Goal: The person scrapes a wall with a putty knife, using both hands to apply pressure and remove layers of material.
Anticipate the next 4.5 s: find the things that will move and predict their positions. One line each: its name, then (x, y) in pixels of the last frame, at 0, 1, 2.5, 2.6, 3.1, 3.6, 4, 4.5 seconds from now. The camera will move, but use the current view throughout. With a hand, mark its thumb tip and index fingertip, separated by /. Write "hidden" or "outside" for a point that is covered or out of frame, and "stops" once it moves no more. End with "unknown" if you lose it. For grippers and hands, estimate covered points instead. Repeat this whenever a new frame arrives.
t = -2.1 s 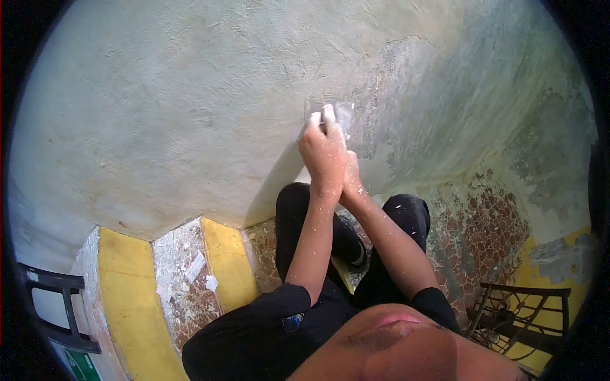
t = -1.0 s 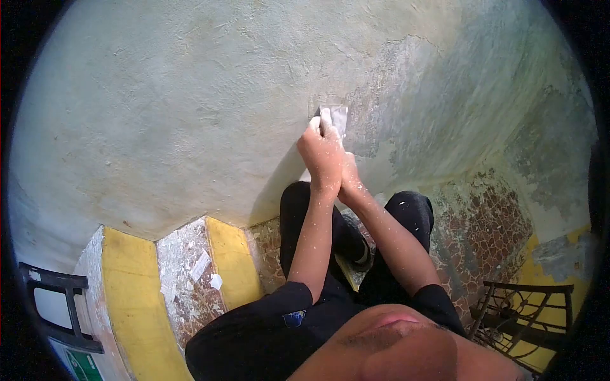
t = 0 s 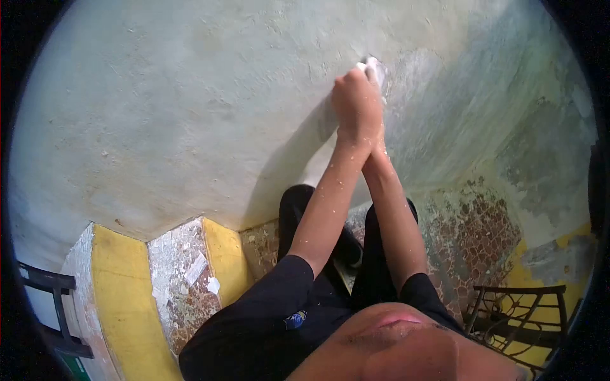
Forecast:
metal putty knife: (377, 76) (336, 142) (364, 116) (350, 121) (333, 129) (337, 123) (339, 115) (343, 107)
left hand: (370, 68)/(363, 85) (326, 134)/(327, 151) (350, 104)/(347, 118) (340, 113)/(339, 128) (323, 121)/(322, 137) (328, 116)/(325, 133) (328, 109)/(326, 128) (340, 87)/(335, 104)
right hand: (335, 118)/(343, 109) (325, 155)/(322, 178) (323, 142)/(322, 136) (323, 143)/(323, 139) (311, 154)/(314, 155) unknown

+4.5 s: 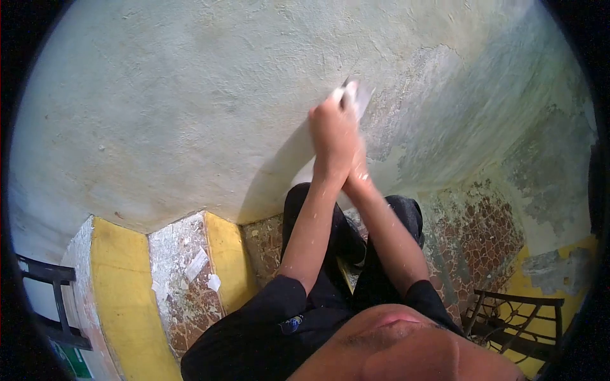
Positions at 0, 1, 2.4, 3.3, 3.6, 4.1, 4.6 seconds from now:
metal putty knife: (358, 103) (367, 115) (357, 110) (385, 110) (363, 123) (378, 101) (398, 107)
left hand: (357, 81)/(351, 100) (359, 107)/(356, 121) (349, 100)/(345, 119) (380, 102)/(372, 115) (357, 113)/(353, 130) (371, 90)/(368, 109) (393, 99)/(386, 112)
right hand: (328, 132)/(331, 123) (333, 143)/(336, 135) (330, 138)/(325, 135) (334, 125)/(329, 125) (334, 139)/(332, 138) (370, 113)/(359, 107) (382, 121)/(371, 114)

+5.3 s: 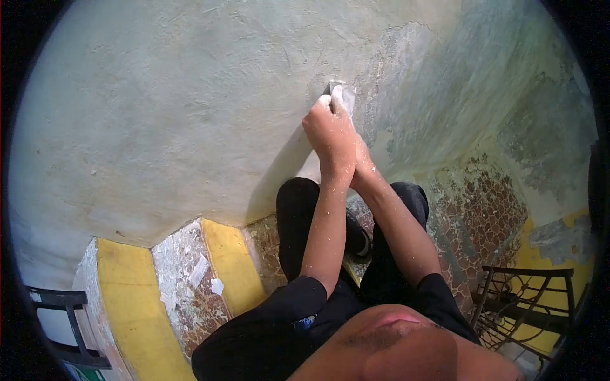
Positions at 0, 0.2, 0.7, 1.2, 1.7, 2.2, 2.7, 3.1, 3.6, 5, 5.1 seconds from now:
metal putty knife: (347, 101) (388, 41) (357, 103) (353, 97) (384, 87) (361, 95) (390, 52) (362, 100) (361, 86) (353, 58) (369, 40)
left hand: (337, 89)/(336, 108) (378, 37)/(372, 52) (347, 94)/(347, 109) (343, 89)/(343, 105) (374, 76)/(371, 91) (352, 90)/(351, 103) (380, 43)/(377, 63) (354, 91)/(353, 109) (354, 74)/(352, 96) (343, 51)/(343, 68) (359, 35)/(359, 51)
right hand: (328, 126)/(321, 125) (354, 83)/(343, 83) (338, 123)/(336, 119) (337, 122)/(329, 120) (356, 104)/(343, 113) (351, 110)/(338, 123) (349, 113)/(344, 108) (346, 119)/(344, 112) (348, 112)/(339, 115) (336, 88)/(334, 79) (351, 86)/(346, 78)

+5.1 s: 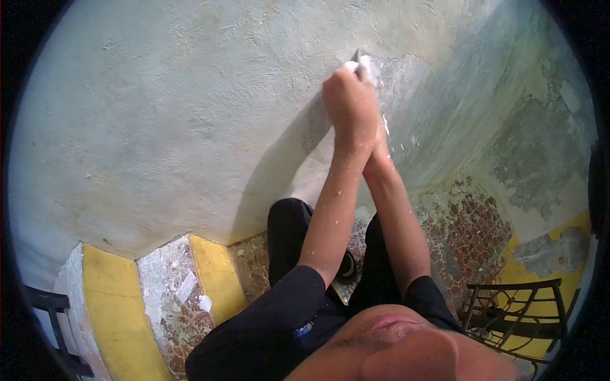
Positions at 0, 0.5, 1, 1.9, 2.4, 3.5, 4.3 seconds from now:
metal putty knife: (370, 71) (338, 128) (327, 131) (326, 127) (339, 100) (336, 125) (366, 82)
left hand: (362, 67)/(360, 82) (332, 123)/(332, 135) (316, 125)/(316, 140) (316, 122)/(315, 136) (328, 89)/(325, 111) (328, 118)/(326, 133) (358, 69)/(355, 87)
right hand: (350, 115)/(344, 105) (320, 151)/(320, 155) (305, 154)/(311, 145) (298, 158)/(305, 147) (311, 128)/(308, 126) (300, 142)/(303, 130) (341, 123)/(338, 117)

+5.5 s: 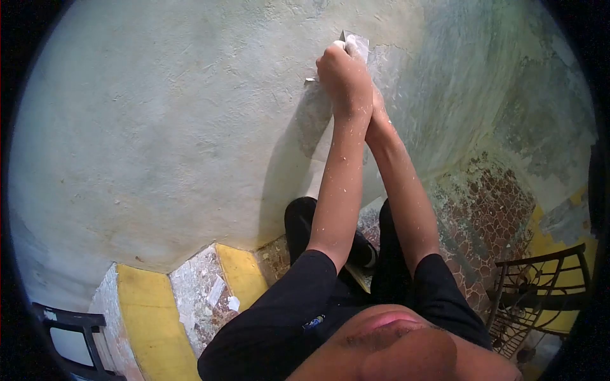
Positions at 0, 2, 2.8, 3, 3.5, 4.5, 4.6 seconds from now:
metal putty knife: (359, 51) (364, 99) (344, 103) (346, 97) (367, 90) (352, 82) (353, 82)
left hand: (345, 46)/(345, 59) (363, 88)/(359, 101) (337, 98)/(337, 116) (339, 90)/(341, 105) (358, 81)/(358, 97) (344, 77)/(346, 88) (344, 77)/(346, 88)
right hand: (341, 82)/(331, 79) (359, 115)/(348, 106) (337, 119)/(324, 135) (339, 114)/(330, 117) (361, 101)/(347, 98) (347, 102)/(339, 104) (347, 101)/(339, 103)

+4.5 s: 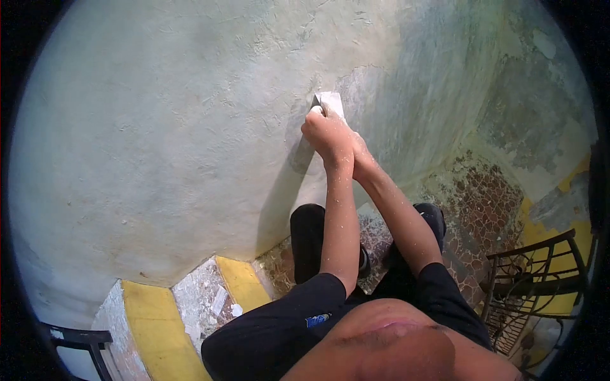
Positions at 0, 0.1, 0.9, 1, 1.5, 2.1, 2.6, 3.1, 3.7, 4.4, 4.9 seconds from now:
metal putty knife: (333, 107) (334, 107) (368, 96) (352, 99) (326, 123) (333, 108) (330, 113) (339, 110) (332, 120) (333, 112) (342, 98)
left hand: (325, 103)/(328, 112) (325, 103)/(328, 112) (365, 86)/(360, 101) (347, 93)/(345, 104) (322, 116)/(331, 129) (329, 102)/(335, 116) (326, 106)/(335, 120) (335, 102)/(342, 116) (328, 111)/(336, 127) (328, 103)/(334, 123) (337, 86)/(344, 107)
right hand: (329, 125)/(322, 126) (329, 124)/(322, 125) (361, 113)/(346, 104) (348, 115)/(338, 107) (322, 136)/(308, 145) (333, 118)/(320, 126) (329, 125)/(315, 139) (339, 119)/(326, 128) (332, 129)/(316, 146) (322, 136)/(312, 145) (335, 114)/(324, 122)

